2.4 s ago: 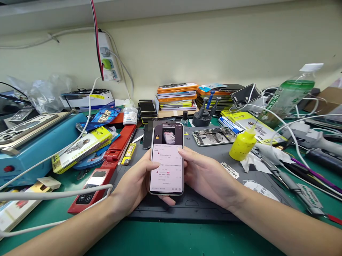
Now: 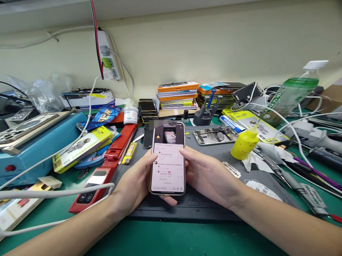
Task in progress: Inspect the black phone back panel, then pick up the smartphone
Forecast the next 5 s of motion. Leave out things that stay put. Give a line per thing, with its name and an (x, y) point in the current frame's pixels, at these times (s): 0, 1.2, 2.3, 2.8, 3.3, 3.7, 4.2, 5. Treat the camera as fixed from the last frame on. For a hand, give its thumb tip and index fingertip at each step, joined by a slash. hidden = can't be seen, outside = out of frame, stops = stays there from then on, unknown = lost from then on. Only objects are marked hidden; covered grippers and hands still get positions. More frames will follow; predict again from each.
left hand: (160, 153)/(173, 148) (158, 165)/(173, 149) (160, 165)/(173, 150) stops
right hand: (179, 147)/(169, 148) (179, 148)/(169, 150) (177, 173)/(166, 153) stops

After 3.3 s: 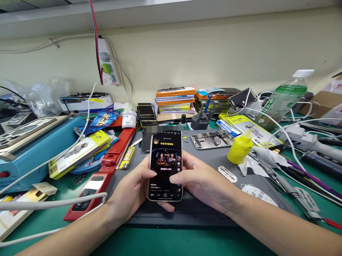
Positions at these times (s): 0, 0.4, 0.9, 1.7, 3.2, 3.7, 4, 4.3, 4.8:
left hand: (157, 172)/(170, 157) (157, 171)/(170, 154) (157, 173)/(170, 155) (159, 173)/(171, 156) (159, 165)/(170, 151) (158, 159)/(170, 150) (157, 158)/(168, 149) (161, 170)/(170, 154) (160, 177)/(170, 157)

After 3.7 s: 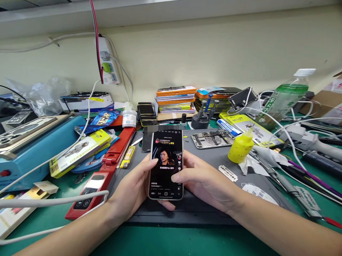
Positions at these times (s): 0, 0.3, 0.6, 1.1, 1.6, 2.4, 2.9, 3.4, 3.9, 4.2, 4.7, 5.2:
left hand: (159, 158)/(170, 149) (158, 157)/(169, 148) (162, 169)/(171, 153) (161, 176)/(171, 156) (160, 173)/(170, 153) (161, 176)/(172, 155) (162, 178)/(173, 156) (162, 175)/(173, 156) (160, 174)/(173, 155) stops
right hand: (174, 178)/(163, 154) (175, 178)/(164, 154) (174, 179)/(164, 155) (174, 180)/(164, 155) (174, 178)/(165, 154) (171, 173)/(163, 155) (169, 172)/(164, 156) (170, 172)/(163, 156) (170, 172)/(163, 154) (170, 172)/(164, 155) stops

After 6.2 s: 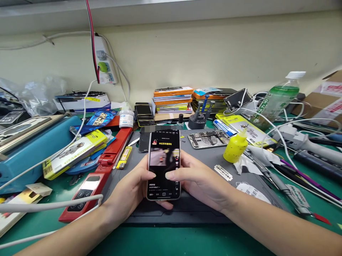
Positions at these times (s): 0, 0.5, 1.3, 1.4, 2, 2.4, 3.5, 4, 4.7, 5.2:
left hand: (156, 172)/(167, 152) (156, 173)/(167, 152) (156, 172)/(168, 154) (156, 171)/(168, 153) (152, 166)/(165, 151) (150, 162)/(162, 150) (150, 164)/(162, 148) (150, 163)/(162, 147) (149, 160)/(165, 151) (154, 187)/(171, 157)
right hand: (168, 175)/(160, 154) (169, 177)/(161, 155) (169, 175)/(161, 154) (168, 174)/(160, 154) (168, 171)/(158, 153) (174, 175)/(157, 156) (172, 158)/(157, 151) (170, 184)/(156, 157) (172, 184)/(154, 158) (180, 173)/(164, 156)

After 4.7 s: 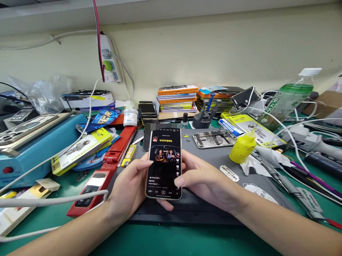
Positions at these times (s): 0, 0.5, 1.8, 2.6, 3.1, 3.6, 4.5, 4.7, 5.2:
left hand: (155, 159)/(170, 150) (160, 187)/(177, 156) (157, 165)/(171, 152) (155, 179)/(171, 153) (160, 170)/(172, 152) (159, 170)/(169, 148) (158, 173)/(170, 150) (158, 172)/(170, 150) (173, 174)/(174, 154)
right hand: (178, 184)/(159, 157) (186, 172)/(170, 156) (179, 176)/(164, 157) (175, 177)/(163, 157) (172, 177)/(162, 156) (173, 178)/(162, 155) (174, 165)/(164, 154) (174, 174)/(164, 155) (177, 158)/(164, 153)

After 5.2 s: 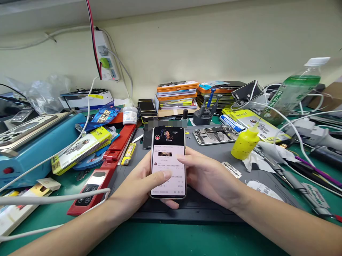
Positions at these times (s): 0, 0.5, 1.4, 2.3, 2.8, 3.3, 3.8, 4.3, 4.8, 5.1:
left hand: (173, 172)/(174, 152) (159, 164)/(171, 147) (156, 160)/(168, 144) (157, 159)/(169, 144) (157, 159)/(171, 146) (157, 159)/(171, 146) (157, 159)/(169, 144) stops
right hand: (177, 155)/(164, 150) (173, 171)/(163, 153) (173, 176)/(163, 153) (172, 177)/(163, 153) (172, 175)/(163, 152) stops

